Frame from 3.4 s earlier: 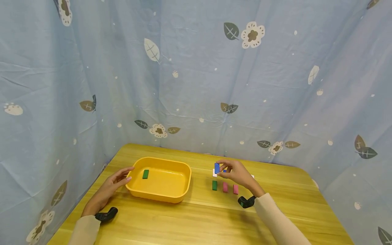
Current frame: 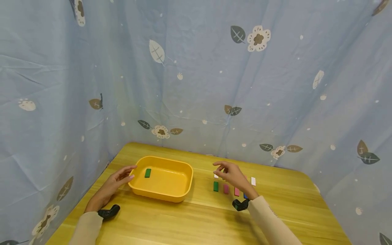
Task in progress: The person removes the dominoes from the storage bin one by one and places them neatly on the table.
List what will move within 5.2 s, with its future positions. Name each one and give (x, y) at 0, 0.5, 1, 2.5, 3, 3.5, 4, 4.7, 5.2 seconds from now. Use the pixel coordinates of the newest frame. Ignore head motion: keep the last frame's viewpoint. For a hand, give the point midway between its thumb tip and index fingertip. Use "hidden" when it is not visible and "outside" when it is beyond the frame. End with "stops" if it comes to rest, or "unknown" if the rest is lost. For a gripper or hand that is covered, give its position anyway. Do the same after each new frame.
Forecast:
right hand: (211, 169) (185, 169) (164, 171) (147, 175) (148, 179) (146, 179) (146, 178) (147, 178) (146, 173)

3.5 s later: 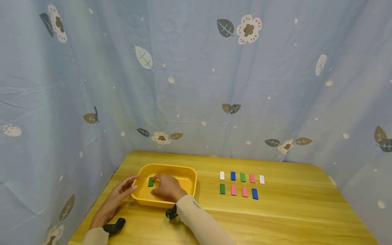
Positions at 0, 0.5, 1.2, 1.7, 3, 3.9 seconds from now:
green domino: (151, 182) (150, 182) (150, 182) (149, 182) (150, 183) (164, 173)
right hand: (149, 186) (148, 186) (149, 186) (147, 181) (148, 184) (161, 174)

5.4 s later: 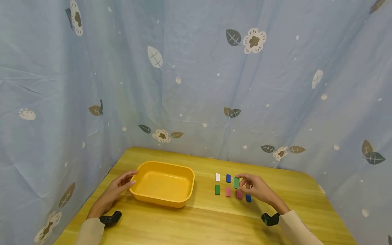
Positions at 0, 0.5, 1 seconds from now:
green domino: (236, 183) (250, 193) (255, 199)
right hand: (235, 184) (249, 194) (254, 200)

